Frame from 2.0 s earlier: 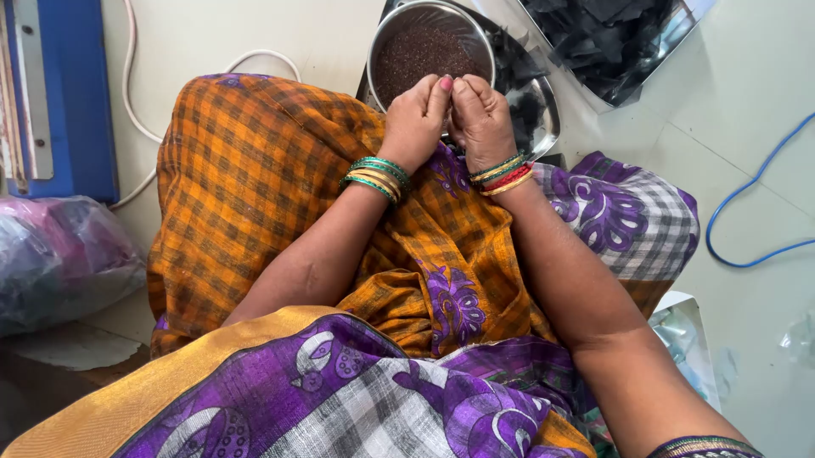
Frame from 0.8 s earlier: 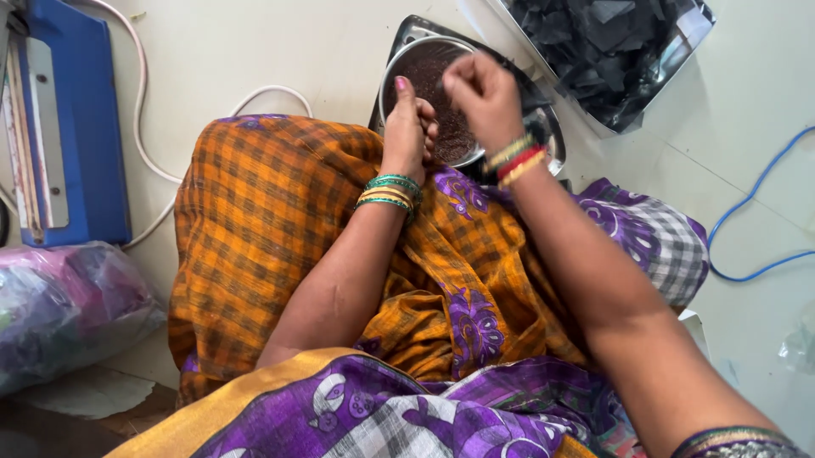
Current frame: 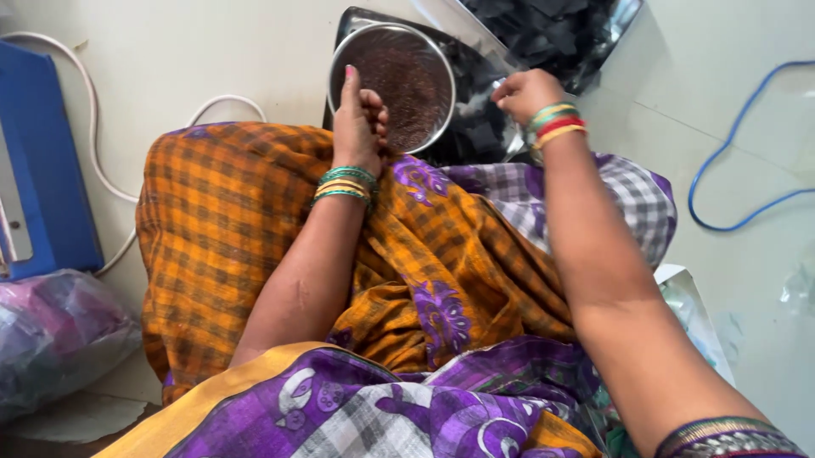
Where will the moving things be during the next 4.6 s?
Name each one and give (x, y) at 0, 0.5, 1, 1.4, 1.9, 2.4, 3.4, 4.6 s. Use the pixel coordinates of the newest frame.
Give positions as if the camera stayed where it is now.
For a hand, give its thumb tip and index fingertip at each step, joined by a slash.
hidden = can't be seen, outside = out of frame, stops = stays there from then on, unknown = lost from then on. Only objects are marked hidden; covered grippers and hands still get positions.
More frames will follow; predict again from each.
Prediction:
small black fabric square: hidden hidden (473, 85) (425, 120) (410, 110) (390, 101) (387, 109) (388, 114)
left hand: (346, 66)/(373, 105) (358, 80)/(368, 113) (407, 112)/(411, 104) (421, 120)/(415, 116) (392, 106)/(391, 99) (372, 100)/(370, 93) (372, 110)/(374, 103) (375, 111)/(376, 104)
right hand: (500, 101)/(495, 95) (503, 99)/(498, 91) (488, 77)/(487, 70) (430, 114)/(432, 107) (434, 102)/(428, 100) (402, 137)/(397, 132) (417, 97)/(415, 101) (398, 96)/(392, 97)

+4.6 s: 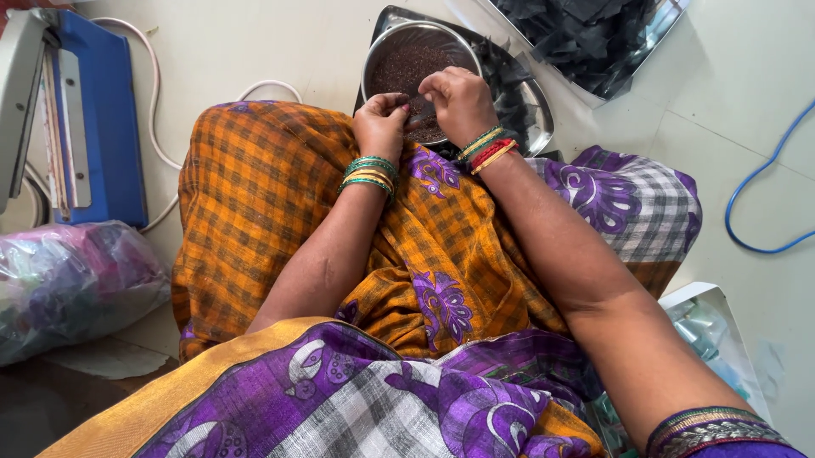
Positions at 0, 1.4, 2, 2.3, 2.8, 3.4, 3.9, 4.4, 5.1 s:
left hand: (406, 103)/(408, 96) (424, 109)/(421, 100) (408, 110)/(412, 103) (406, 108)/(410, 102) (409, 106)/(414, 98) (421, 107)/(415, 100) (418, 110)/(406, 90) (405, 98)/(404, 92) (419, 104)/(429, 104)
right hand: (431, 89)/(425, 89) (434, 103)/(434, 96) (440, 109)/(434, 101) (433, 124)/(423, 101) (435, 101)/(428, 99) (435, 106)/(424, 78) (427, 109)/(423, 104) (430, 101)/(428, 98) (431, 102)/(431, 97)

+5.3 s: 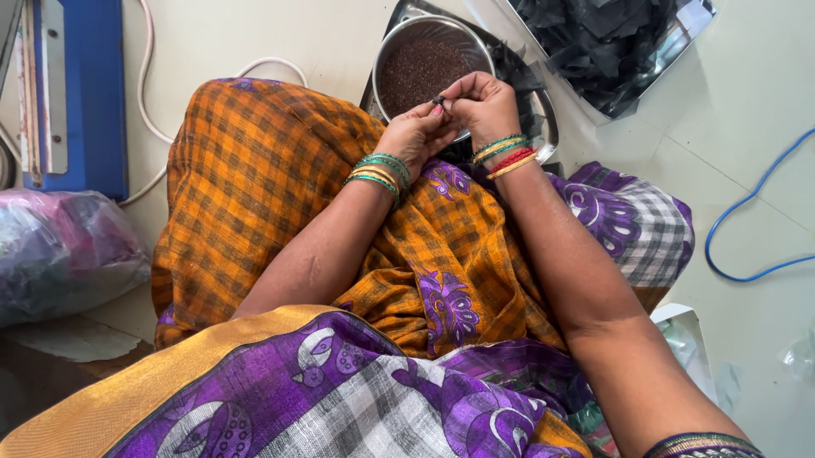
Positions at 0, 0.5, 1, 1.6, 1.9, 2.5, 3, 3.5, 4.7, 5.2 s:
left hand: (441, 109)/(451, 103) (437, 97)/(447, 88) (433, 106)/(431, 105) (427, 95)/(422, 94) (446, 112)/(456, 65) (437, 99)/(438, 97) (469, 132)/(469, 128) (441, 104)/(437, 98) (435, 84)/(447, 107) (435, 102)/(438, 114)
right hand: (449, 102)/(450, 94) (446, 96)/(463, 90) (438, 114)/(434, 100) (443, 101)/(447, 98) (458, 97)/(462, 92) (456, 101)/(449, 101) (501, 65)/(445, 71) (477, 101)/(466, 78) (456, 106)/(457, 103) (455, 107)/(452, 82)

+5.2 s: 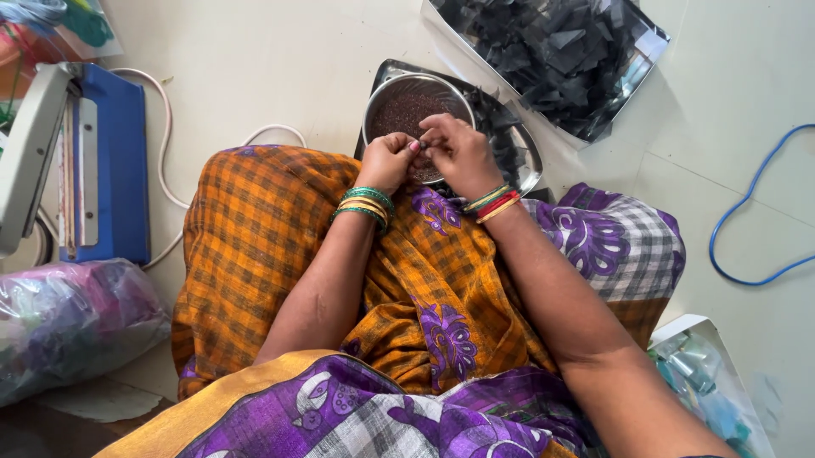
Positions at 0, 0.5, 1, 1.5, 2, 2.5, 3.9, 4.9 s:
small black fabric square: (420, 145) hidden hidden hidden hidden (420, 139) (439, 134) (440, 134)
left hand: (419, 141)/(423, 152) (415, 138)/(416, 151) (415, 152)/(412, 167) (423, 149)/(423, 167) (431, 148)/(425, 155) (416, 138)/(418, 150) (431, 130)/(435, 149) (436, 127)/(433, 145)
right hand: (434, 145)/(427, 124) (426, 154)/(420, 135) (432, 159)/(423, 144) (430, 154)/(432, 151) (437, 134)/(445, 152) (452, 118)/(434, 146) (481, 99)/(453, 112) (446, 116)/(442, 145)

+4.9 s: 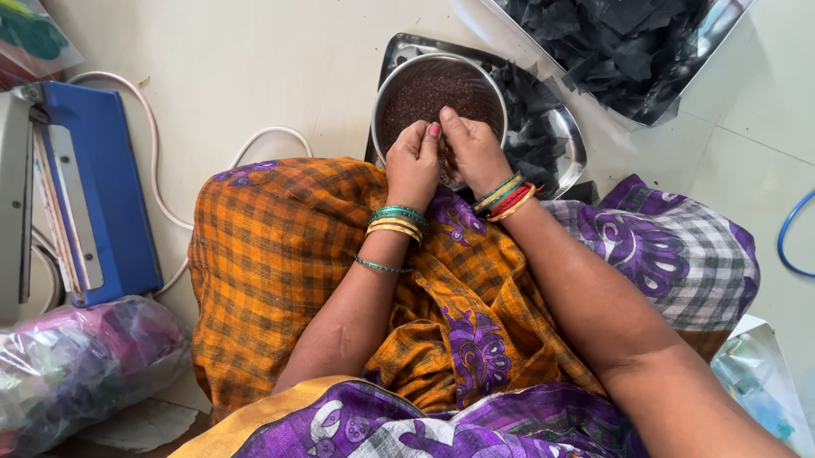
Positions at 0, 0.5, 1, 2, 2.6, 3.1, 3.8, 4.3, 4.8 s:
left hand: (436, 125)/(433, 144) (443, 134)/(443, 134) (424, 139)/(424, 142) (370, 38)/(369, 40) (404, 68)/(403, 54) (489, 235)/(482, 228) (455, 157)/(450, 158) (483, 180)/(481, 173) (484, 195)/(485, 192)
right hand: (446, 112)/(444, 144) (455, 111)/(445, 145) (433, 151)/(429, 144) (595, 89)/(595, 106) (542, 110)/(538, 100) (537, 133)/(533, 120) (465, 154)/(468, 155) outside (671, 79)/(705, 64)

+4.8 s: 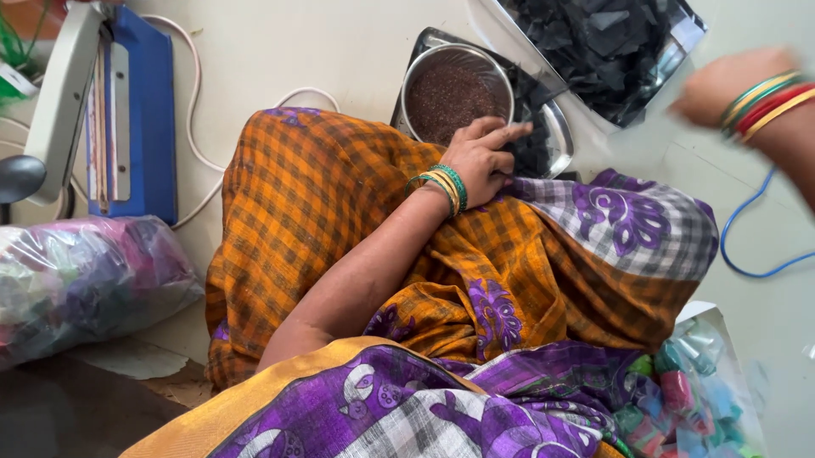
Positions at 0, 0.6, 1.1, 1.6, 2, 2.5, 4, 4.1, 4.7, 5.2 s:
small black fabric square: hidden (447, 133) (447, 114) (455, 123) (454, 134) (410, 96) (438, 121) (443, 121) (438, 126) (435, 124)
left hand: (504, 178)/(506, 176) (452, 134)/(451, 128) (444, 105)/(448, 99) (443, 110)/(440, 110) (448, 121)/(440, 120) (395, 91)/(394, 92) (424, 117)/(423, 113) (427, 118)/(427, 116) (430, 123)/(436, 119) (429, 123)/(434, 116)
right hand: (676, 108)/(705, 100) (653, 37)/(663, 33) (556, 167)/(572, 170) (471, 117)/(476, 119) (466, 123)/(471, 122) (468, 137)/(471, 136) (463, 120)/(460, 119) (460, 114)/(457, 112) (451, 120)/(442, 116) (452, 123)/(439, 114)

